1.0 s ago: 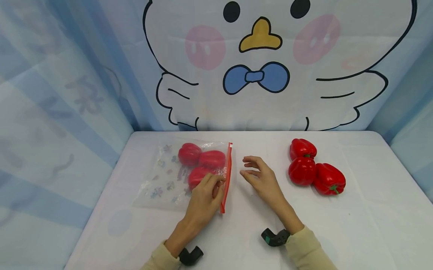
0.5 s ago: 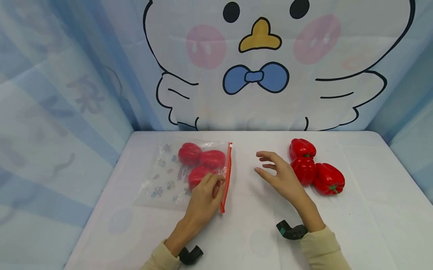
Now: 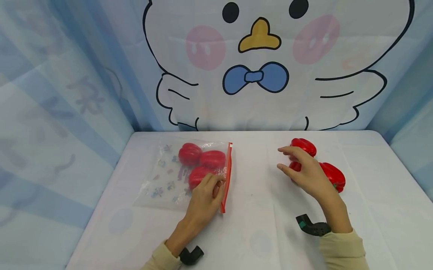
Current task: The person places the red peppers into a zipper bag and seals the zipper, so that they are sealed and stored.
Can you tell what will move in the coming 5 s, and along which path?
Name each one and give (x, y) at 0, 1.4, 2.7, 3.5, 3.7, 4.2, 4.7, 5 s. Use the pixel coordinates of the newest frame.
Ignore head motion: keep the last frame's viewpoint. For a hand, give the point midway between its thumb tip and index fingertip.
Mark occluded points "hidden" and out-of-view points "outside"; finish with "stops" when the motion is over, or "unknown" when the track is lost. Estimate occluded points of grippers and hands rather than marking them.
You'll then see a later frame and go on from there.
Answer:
red bell pepper: (300, 170) (301, 171) (291, 171) (287, 174) (288, 173) (289, 174) (287, 174) (285, 173)
right hand: (280, 159) (299, 166) (291, 165) (287, 167) (289, 168) (290, 169) (287, 172) (286, 170)

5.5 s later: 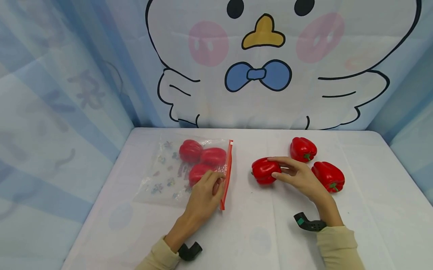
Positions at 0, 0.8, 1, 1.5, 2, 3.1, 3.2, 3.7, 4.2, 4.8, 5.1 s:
red bell pepper: (267, 171) (242, 174) (238, 175) (229, 178) (221, 178) (210, 177) stops
red bell pepper: (202, 175) (202, 175) (202, 175) (198, 176) (191, 175) (183, 173) stops
right hand: (272, 167) (249, 170) (246, 171) (235, 175) (227, 175) (221, 180) (220, 181) (220, 181) (223, 181) (237, 172) (251, 165)

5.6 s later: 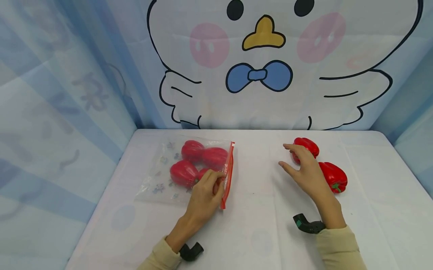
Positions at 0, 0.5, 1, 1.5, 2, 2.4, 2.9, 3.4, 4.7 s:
large red bell pepper: (332, 177) (332, 177) (332, 177) (330, 179) (330, 178) (329, 177) (328, 174) (327, 174) (294, 177)
right hand: (283, 156) (308, 158) (326, 164) (336, 170) (334, 173) (334, 171) (336, 167) (332, 172) (300, 176)

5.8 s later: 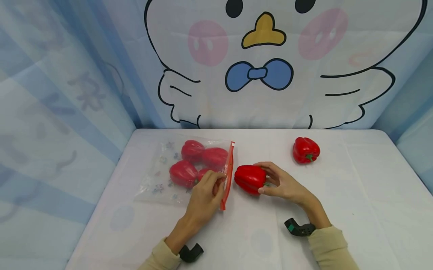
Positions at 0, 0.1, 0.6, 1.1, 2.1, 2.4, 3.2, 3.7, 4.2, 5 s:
red bell pepper: (208, 178) (208, 178) (208, 178) (202, 180) (195, 180) (193, 180) (187, 180) (187, 181) (182, 183) (177, 185)
large red bell pepper: (250, 179) (248, 181) (236, 184) (230, 185) (223, 184) (221, 184) (216, 183) (215, 183) (210, 184) (205, 183)
red bell pepper: (183, 173) (183, 173) (183, 173) (178, 172) (171, 169) (170, 169) (165, 169) stops
right hand: (257, 177) (254, 179) (242, 183) (236, 183) (230, 180) (230, 181) (225, 180) (224, 180) (221, 181) (221, 182)

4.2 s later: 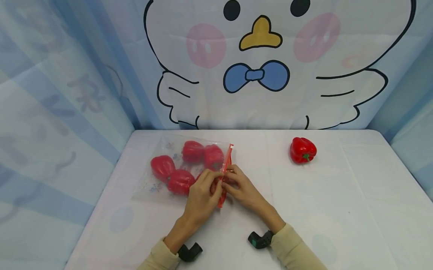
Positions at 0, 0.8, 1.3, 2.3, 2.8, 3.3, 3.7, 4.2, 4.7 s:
right hand: (220, 181) (220, 182) (222, 180) (255, 153) (287, 142) (300, 145) (300, 148) (300, 148) (294, 150)

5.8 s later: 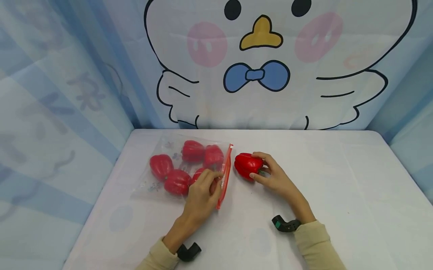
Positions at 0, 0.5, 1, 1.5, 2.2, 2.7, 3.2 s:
red bell pepper: (248, 167) (240, 169) (236, 169) (231, 167) (224, 165) (220, 163) (218, 163)
red bell pepper: (213, 157) (213, 157) (212, 157) (207, 157) (201, 155) (198, 154) (195, 155)
red bell pepper: (193, 151) (193, 151) (193, 151) (188, 150) (183, 149) (180, 148) (177, 148)
right hand: (252, 164) (243, 167) (239, 168) (234, 168) (232, 165) (228, 165) (227, 164)

